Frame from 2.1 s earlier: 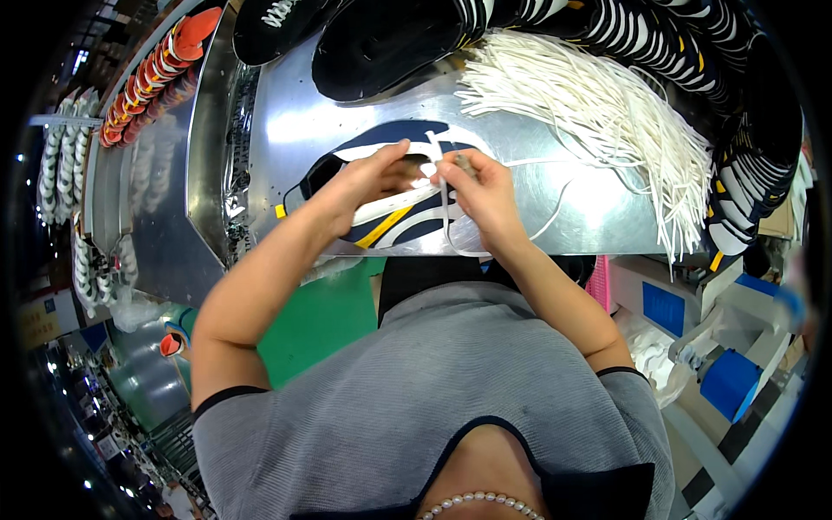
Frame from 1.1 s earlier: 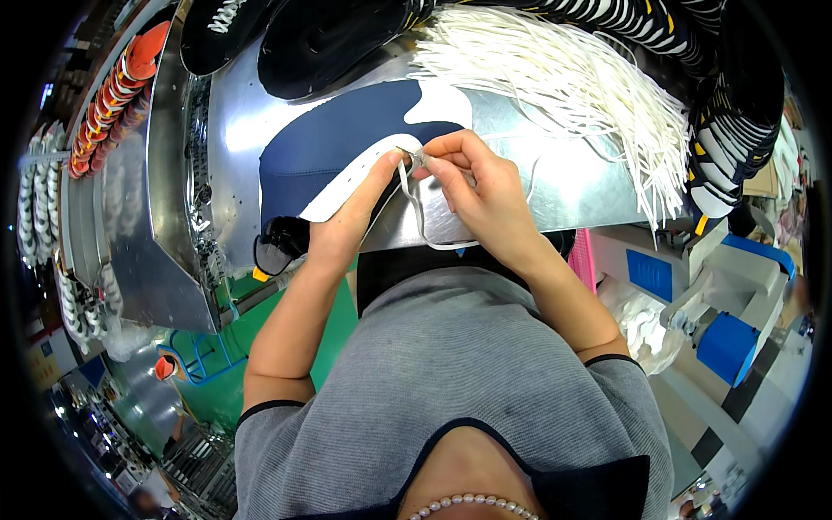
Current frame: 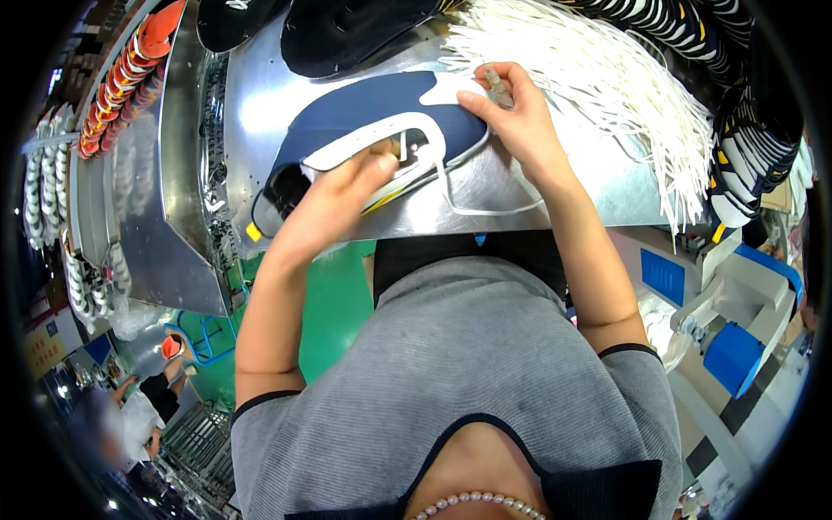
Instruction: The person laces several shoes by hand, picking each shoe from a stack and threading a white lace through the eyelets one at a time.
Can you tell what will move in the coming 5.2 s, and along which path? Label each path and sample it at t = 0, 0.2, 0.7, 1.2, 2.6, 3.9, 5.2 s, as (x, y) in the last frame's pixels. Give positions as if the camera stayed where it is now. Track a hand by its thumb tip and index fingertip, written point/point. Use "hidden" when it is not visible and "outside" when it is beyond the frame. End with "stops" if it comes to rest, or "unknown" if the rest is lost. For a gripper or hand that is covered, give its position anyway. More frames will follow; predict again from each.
navy and white shoe upper: (368, 140) (372, 146) (259, 40) (416, 142) (444, 149) (410, 135) (439, 132)
white shoelace: (447, 192) (439, 174) (373, 142) (476, 156) (477, 117) (452, 186) (515, 139)
small lacing awl: (498, 86) (497, 146) (512, 266) (516, 130) hidden (536, 131) (540, 118)
left hand: (393, 170)/(386, 149) (394, 185)/(387, 167) (248, 82)/(235, 70) (430, 172)/(424, 150) (462, 178)/(468, 152) (421, 154)/(418, 150) (485, 105)/(478, 93)
right hand: (458, 98)/(476, 83) (456, 141)/(465, 136) (492, 273)/(497, 266) (482, 136)/(481, 123) (479, 172)/(493, 157) (501, 135)/(516, 117) (513, 121)/(512, 94)

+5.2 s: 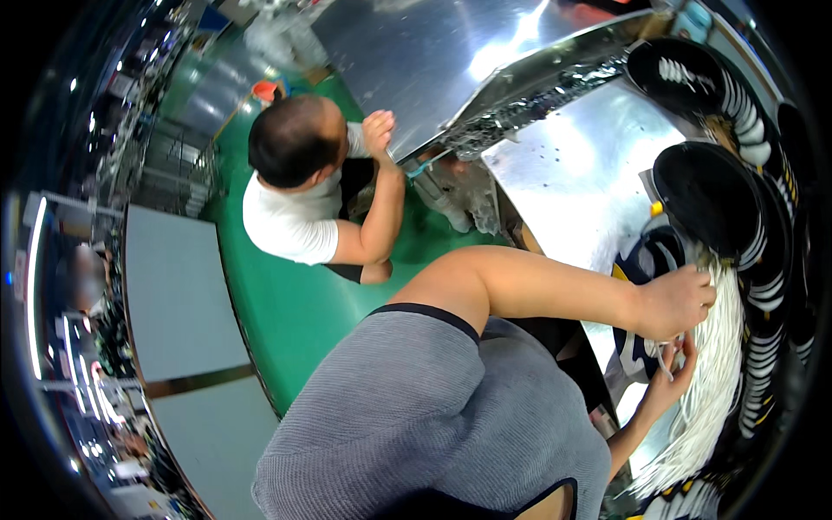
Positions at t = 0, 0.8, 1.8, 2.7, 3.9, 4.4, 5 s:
navy and white shoe upper: (646, 296) (648, 278) (651, 295) (634, 295) (634, 303) (644, 304) (648, 300)
white shoelace: (663, 351) (660, 321) (649, 334) (639, 341) (640, 337) (649, 341) (658, 335)
small lacing awl: (679, 357) (643, 342) (674, 346) (655, 355) (638, 365) (644, 377) hidden
left hand: (682, 324)/(687, 315) (682, 305)/(682, 296) (659, 298)/(670, 283) (644, 322)/(645, 309) (651, 309)/(638, 311) (658, 315)/(648, 311) (668, 324)/(657, 306)
right hand: (670, 342)/(685, 331) (637, 342)/(648, 324) (669, 328)/(668, 321) (655, 342)/(667, 340) (633, 356)/(644, 355) (637, 367)/(642, 371) (694, 326)/(695, 319)

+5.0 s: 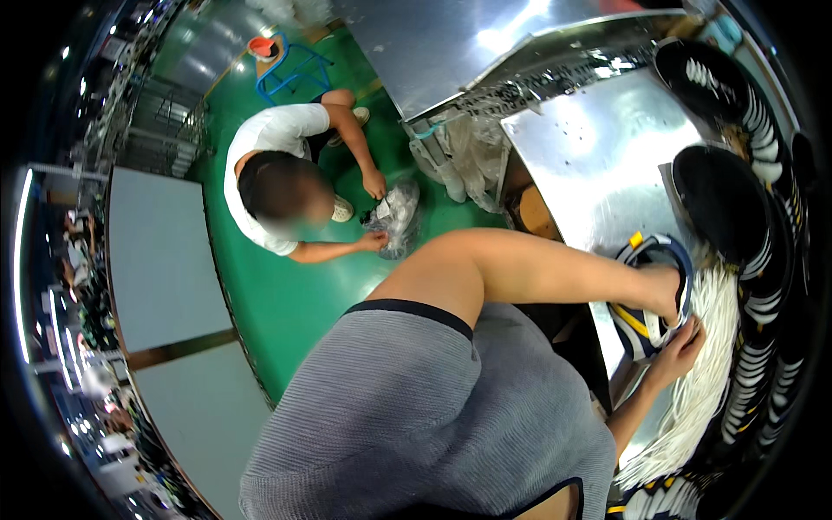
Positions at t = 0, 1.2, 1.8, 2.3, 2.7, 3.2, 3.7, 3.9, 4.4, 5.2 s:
navy and white shoe upper: (653, 296) (663, 299) (658, 301) (658, 300) (655, 306) (648, 322) (642, 311) (648, 313) stops
white shoelace: (659, 333) (672, 339) (663, 327) (665, 320) (633, 335) (645, 352) (640, 345) (642, 344) stops
small lacing awl: hidden (692, 333) (641, 356) (640, 329) (645, 322) (671, 349) (659, 360) (648, 361) (650, 339) (654, 341)
left hand: (671, 324)/(661, 304) (640, 345)/(645, 339) (644, 326)/(650, 304) (629, 335)/(644, 323) (623, 339)/(635, 334) (620, 354)/(664, 313) (640, 326)/(655, 305) (646, 326)/(662, 311) (640, 318)/(659, 305) (634, 328)/(658, 324)
right hand: (694, 331)/(695, 323) (687, 330)/(695, 334) (641, 354)/(641, 352) (638, 328)/(639, 333) (640, 331)/(643, 324) (662, 336)/(664, 330) (659, 350)/(662, 347) (646, 352)/(651, 353) (647, 336)/(652, 339) (643, 323)/(648, 328)

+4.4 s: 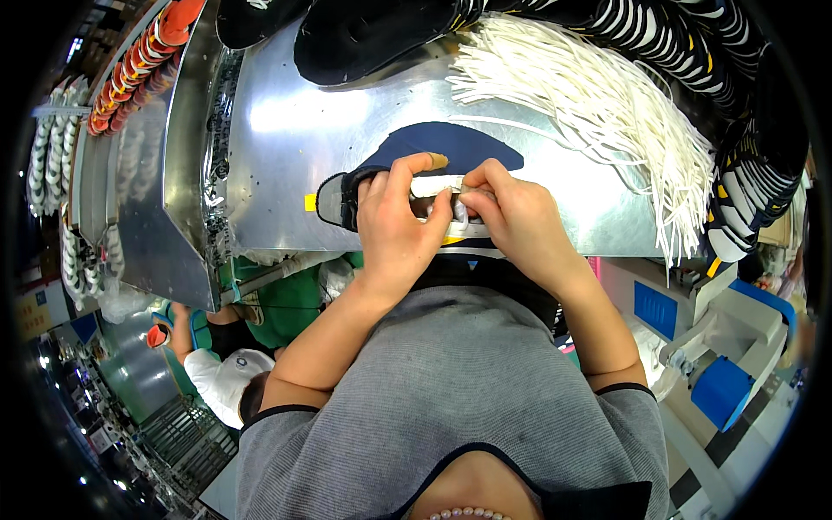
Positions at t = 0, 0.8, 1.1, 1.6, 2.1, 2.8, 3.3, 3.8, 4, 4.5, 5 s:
navy and white shoe upper: (429, 185) (430, 184) (425, 189) (427, 187) (424, 187) (431, 186) (444, 168) (453, 167) (457, 165) (450, 132) (443, 148)
white shoelace: (460, 208) (464, 206) (466, 206) (467, 207) (464, 205) (473, 194) (475, 166) (502, 166) (505, 164) (494, 140) (481, 155)
small lacing awl: (473, 191) (475, 189) (476, 188) (483, 193) (484, 195) (531, 182) (508, 205) (544, 185) (537, 209) (529, 178) (524, 172)
left hand: (441, 196)/(433, 166) (446, 210)/(454, 177) (448, 203)/(438, 165) (448, 193)/(431, 160) (443, 191)/(430, 158) (439, 180)/(436, 145) (450, 226)/(449, 178) (477, 196)/(476, 169) (482, 195)/(484, 173) (477, 182)/(476, 167) (459, 178)/(458, 160)
right hand: (465, 196)/(475, 188) (453, 190)/(465, 183) (475, 199)/(481, 186) (480, 200)/(489, 194) (477, 202)/(486, 196) (510, 191)/(522, 181) (503, 214)/(511, 199) (543, 193)/(545, 182) (527, 224)/(529, 211) (497, 176)/(502, 167) (496, 175)/(501, 159)

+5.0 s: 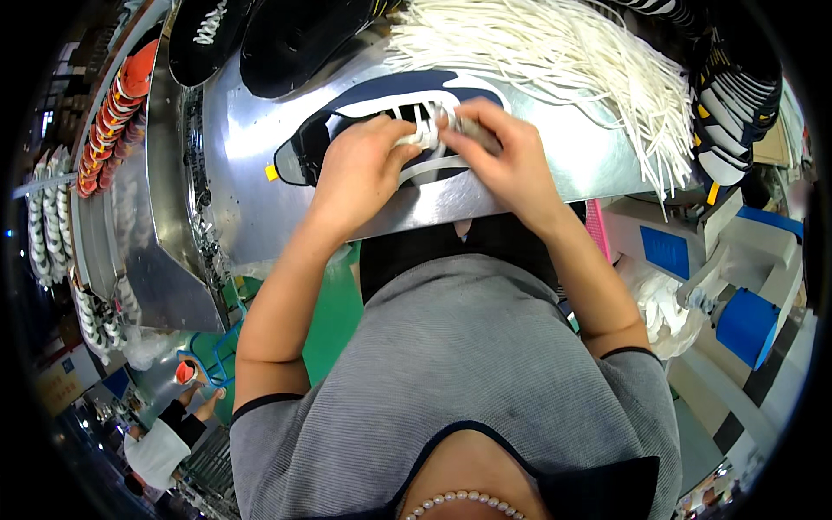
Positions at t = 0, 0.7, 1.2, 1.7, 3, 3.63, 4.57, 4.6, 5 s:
navy and white shoe upper: (393, 127) (401, 133) (406, 134) (410, 134) (381, 122) (392, 158) (376, 152) stops
white shoelace: (429, 125) (445, 120) (445, 124) (452, 121) (464, 140) (435, 155) (419, 166) (420, 166) (416, 160)
small lacing awl: (473, 130) (506, 116) (484, 115) (489, 168) hidden (511, 115) (458, 145) stops
left hand: (414, 152)/(412, 136) (423, 151)/(414, 135) (447, 162)/(424, 144) (453, 160)/(424, 150) (451, 138)/(438, 140) (415, 184)/(405, 142) (400, 153)/(382, 123) (400, 154)/(383, 123) (389, 160)/(387, 132)
right hand: (446, 140)/(447, 123) (468, 122)/(466, 107) (457, 114)/(469, 91) (483, 167)/(490, 168) (468, 117)/(465, 102) (470, 124)/(464, 115) (437, 145)/(443, 142) (437, 146)/(443, 142) (406, 151)/(404, 135)

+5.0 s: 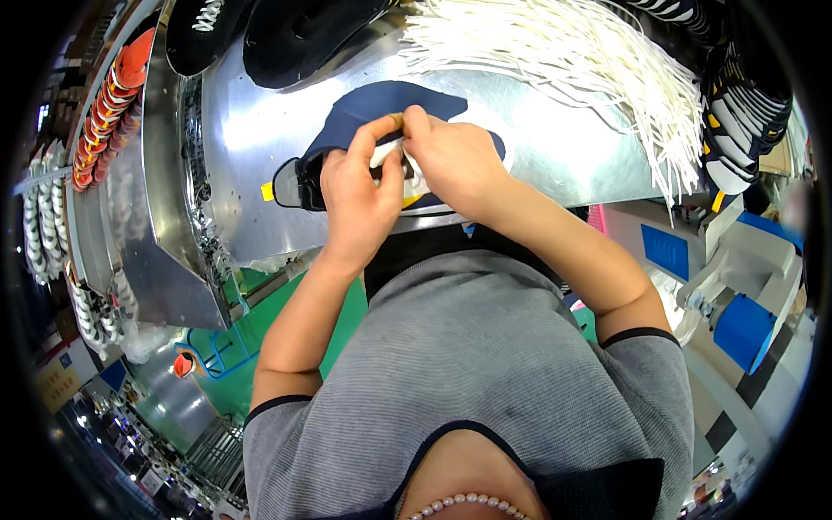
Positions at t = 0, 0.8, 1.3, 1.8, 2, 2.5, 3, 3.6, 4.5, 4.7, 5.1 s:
navy and white shoe upper: (390, 149) (390, 153) (400, 156) (412, 127) (408, 133) (403, 144) (409, 138) (415, 149) (153, 118) (188, 40) (199, 31)
white shoelace: (428, 158) (424, 145) (432, 140) (443, 122) (441, 129) (427, 128) (441, 125) (450, 144) (209, 48) (190, 44) (199, 31)
small lacing awl: (474, 146) (474, 145) (436, 161) (502, 181) (475, 178) (460, 138) (463, 171) (482, 102) (482, 137) (497, 142) (479, 19)
left hand: (401, 158)/(398, 130) (409, 157)/(386, 105) (417, 159)/(404, 115) (407, 114)/(386, 89) (406, 183)/(394, 149) (417, 167)/(401, 151) (420, 172)/(406, 154) (428, 194)/(418, 157) (217, 63)/(201, 57) outside (273, 77)/(259, 85)
right hand: (418, 149)/(417, 133) (454, 151)/(446, 131) (442, 153)/(425, 140) (462, 187)/(458, 160) (448, 181)/(453, 176) (426, 143)/(436, 132) (454, 176)/(466, 170) (457, 107)/(465, 95) (453, 138)/(459, 129) (470, 139)/(472, 130) (455, 21)/(470, 13)

